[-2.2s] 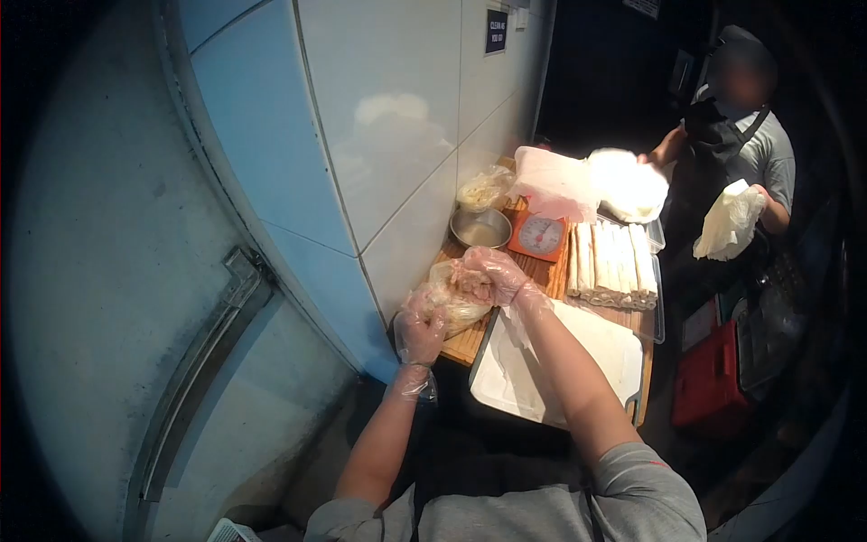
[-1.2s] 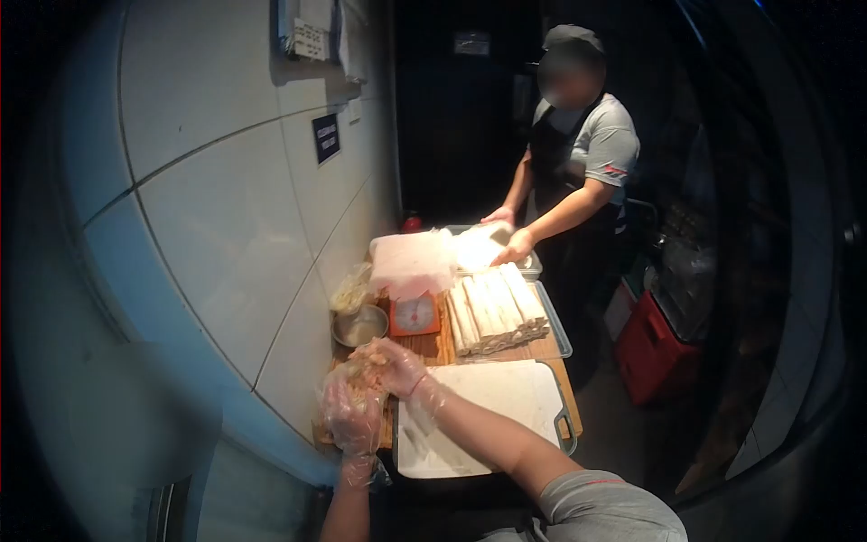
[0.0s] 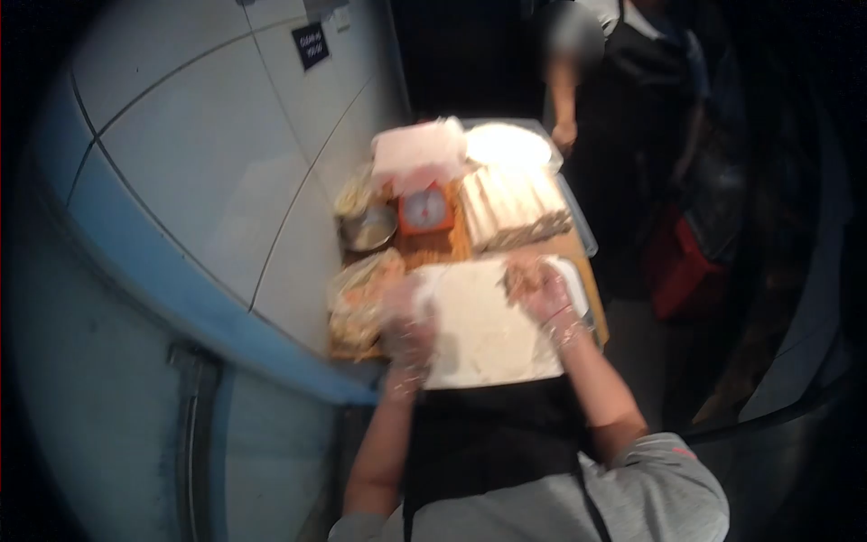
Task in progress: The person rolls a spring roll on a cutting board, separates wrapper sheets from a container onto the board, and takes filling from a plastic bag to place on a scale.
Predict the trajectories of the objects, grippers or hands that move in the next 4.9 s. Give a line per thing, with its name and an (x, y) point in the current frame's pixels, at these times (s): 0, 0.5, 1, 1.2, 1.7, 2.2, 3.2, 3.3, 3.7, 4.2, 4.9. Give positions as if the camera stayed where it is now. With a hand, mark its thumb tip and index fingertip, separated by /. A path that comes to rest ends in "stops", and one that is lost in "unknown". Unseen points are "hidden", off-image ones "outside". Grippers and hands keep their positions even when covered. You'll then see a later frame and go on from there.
lump of minced meat filling: (522, 280) (516, 280) (516, 281) (517, 281) (507, 278) (462, 316) (445, 312) (449, 311) (391, 276) (368, 284) (356, 288)
thin white spring roll wrapper: (419, 150) (419, 150) (419, 150) (419, 150) (419, 150) (419, 150) (419, 150) (419, 150) (419, 150) (419, 150) (401, 111)
left hand: (427, 304)/(418, 284) (486, 335)/(491, 324) (484, 334)/(489, 323) (481, 336)/(488, 325) (483, 319)/(458, 281) (447, 290)/(458, 289) (427, 287)/(443, 280) (427, 284)/(445, 275) (377, 273)/(370, 248) (352, 283)/(345, 262) (365, 290)/(352, 269)
right hand: (542, 258)/(511, 261) (535, 262)/(513, 261) (534, 261)/(514, 260) (533, 261)/(515, 259) (526, 256)/(506, 259) (514, 259)/(506, 265) (526, 238)/(482, 256) (512, 247)/(473, 265) (539, 256)/(512, 268) (471, 157)/(456, 173) (393, 79)/(380, 66)

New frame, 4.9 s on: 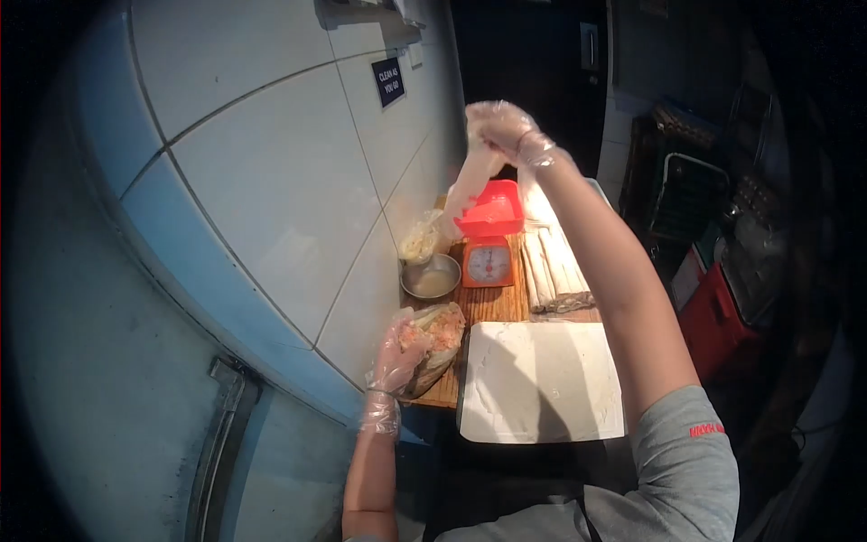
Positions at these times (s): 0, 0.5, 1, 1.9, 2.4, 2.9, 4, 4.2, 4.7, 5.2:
lump of minced meat filling: (417, 337) (411, 340) (416, 352) (424, 372) (427, 367) (432, 377) (481, 312) (482, 204) (482, 206) (504, 210)
thin white spring roll wrapper: (477, 165) (625, 218) (605, 212) (573, 256) (573, 256) (573, 256) hidden hidden hidden hidden
thin white spring roll wrapper: hidden (453, 257) (453, 257) (441, 241) (446, 243) (550, 235) (579, 261) stops
left hand: (426, 342)/(414, 318) (408, 333)/(405, 312) (388, 362)/(387, 339) (407, 366)/(409, 346) (409, 364)/(412, 345) (419, 367)/(417, 346) (479, 306)/(478, 282) (494, 197)/(474, 174) (499, 194)/(482, 168) (507, 163)/(471, 121)
right hand: (476, 135)/(462, 118) (673, 153)/(631, 123) (615, 176)/(601, 159) (444, 266)/(446, 259) (451, 173)/(450, 167) (558, 174)/(557, 186) (591, 291)/(606, 263) (587, 306)/(601, 273) stops

